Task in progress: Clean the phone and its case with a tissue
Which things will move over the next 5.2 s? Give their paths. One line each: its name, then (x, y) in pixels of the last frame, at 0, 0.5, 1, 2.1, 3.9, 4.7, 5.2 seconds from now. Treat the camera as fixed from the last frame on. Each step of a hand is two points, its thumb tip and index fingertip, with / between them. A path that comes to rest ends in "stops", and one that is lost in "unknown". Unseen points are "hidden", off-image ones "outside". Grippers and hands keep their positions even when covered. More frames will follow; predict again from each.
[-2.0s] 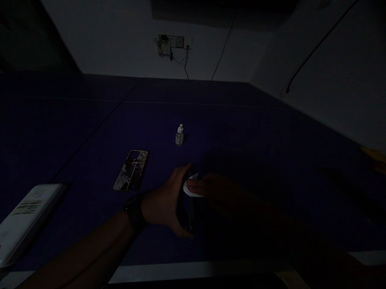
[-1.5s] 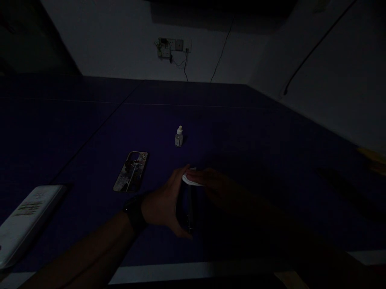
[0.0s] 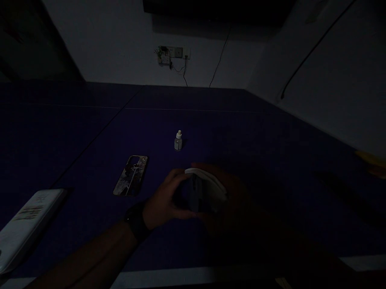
blue smartphone: (195, 193) (190, 195) (189, 196) (188, 196) (184, 190) (183, 192) (185, 198)
white tissue: (208, 183) (200, 183) (200, 190) (199, 186) (185, 195) (190, 180) (186, 170)
left hand: (201, 221)/(195, 177) (199, 218)/(195, 177) (200, 220)/(196, 178) (199, 219)/(197, 179) (184, 177)/(191, 191) (185, 181)/(188, 189) (192, 187)/(188, 191)
right hand: (196, 212)/(193, 167) (200, 209)/(190, 175) (214, 200)/(193, 188) (215, 194)/(193, 186) (198, 211)/(180, 207) (206, 186)/(186, 182) (196, 183)/(181, 180)

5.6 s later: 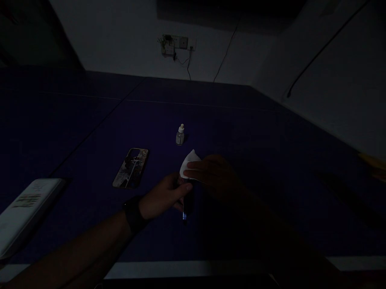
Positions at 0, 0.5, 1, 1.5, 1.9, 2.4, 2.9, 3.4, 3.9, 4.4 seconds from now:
left hand: (195, 184)/(190, 185) (195, 182)/(189, 185) (195, 187)/(191, 183) (195, 187)/(190, 186) (195, 190)/(192, 183) (196, 191)/(192, 185) stops

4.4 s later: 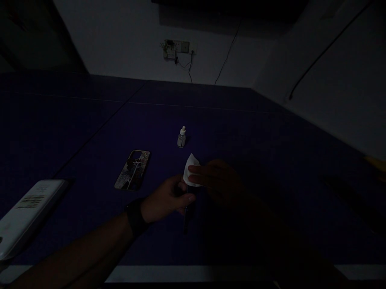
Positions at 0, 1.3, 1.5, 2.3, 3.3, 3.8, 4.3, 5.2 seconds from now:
blue smartphone: (188, 202) (187, 199) (187, 196) (188, 193) (184, 189) (185, 184) (203, 188) (186, 196)
white tissue: (191, 170) (190, 175) (191, 172) (190, 182) (187, 209) (185, 199) (223, 186) (205, 196)
left hand: (198, 196)/(191, 189) (194, 193)/(194, 187) (194, 198)/(192, 186) (189, 176)/(190, 184) (186, 171)/(190, 186) (184, 167)/(186, 190) (190, 186)/(189, 201) (204, 220)/(197, 177)
right hand: (207, 181)/(190, 179) (206, 190)/(188, 187) (207, 188)/(187, 183) (206, 198)/(186, 196) (206, 228)/(186, 224) (195, 226)/(181, 209) (202, 215)/(209, 166) (221, 215)/(207, 199)

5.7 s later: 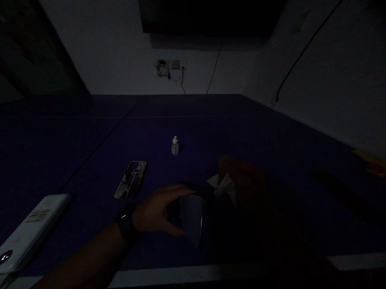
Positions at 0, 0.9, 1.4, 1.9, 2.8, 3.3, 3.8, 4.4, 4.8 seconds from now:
blue smartphone: (192, 218) (192, 202) (192, 204) (193, 201) stops
white tissue: (223, 186) (219, 171) (217, 173) (212, 165) (198, 177) (196, 178) (201, 184) (197, 178) (201, 179)
left hand: (192, 240)/(199, 196) (185, 193)/(206, 199) (184, 194)/(205, 202) (183, 205)/(211, 202) (189, 236)/(186, 171) unknown
right hand: (226, 164)/(225, 186) (217, 154)/(221, 168) (216, 156)/(218, 169) (211, 158)/(210, 160) (202, 182)/(193, 179) (200, 185)/(191, 180) (201, 189)/(192, 184) (199, 183)/(191, 178) (200, 184)/(193, 180)

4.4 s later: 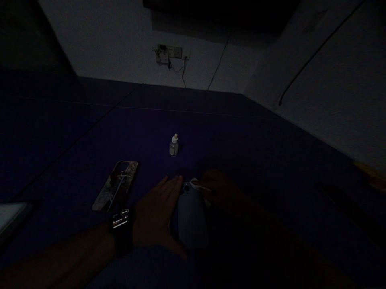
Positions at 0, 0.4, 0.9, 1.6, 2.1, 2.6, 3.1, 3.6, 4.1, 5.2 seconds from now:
white tissue: (197, 185) (201, 187) (194, 188) (195, 189) (199, 192) (189, 185) (192, 190) (192, 186) (192, 191) (191, 186)

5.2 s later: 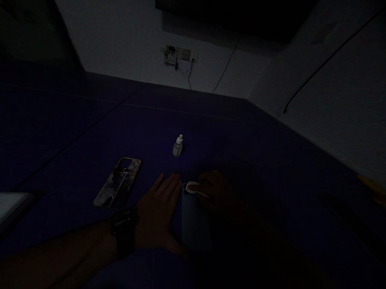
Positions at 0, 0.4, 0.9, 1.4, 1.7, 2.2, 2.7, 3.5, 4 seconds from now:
right hand: (196, 194)/(186, 186) (199, 190)/(187, 183) (197, 196)/(184, 188) (202, 195)/(189, 192) (201, 190)/(188, 182) (203, 192)/(190, 185) (201, 192)/(188, 183) (204, 196)/(187, 190) (207, 195)/(193, 190)

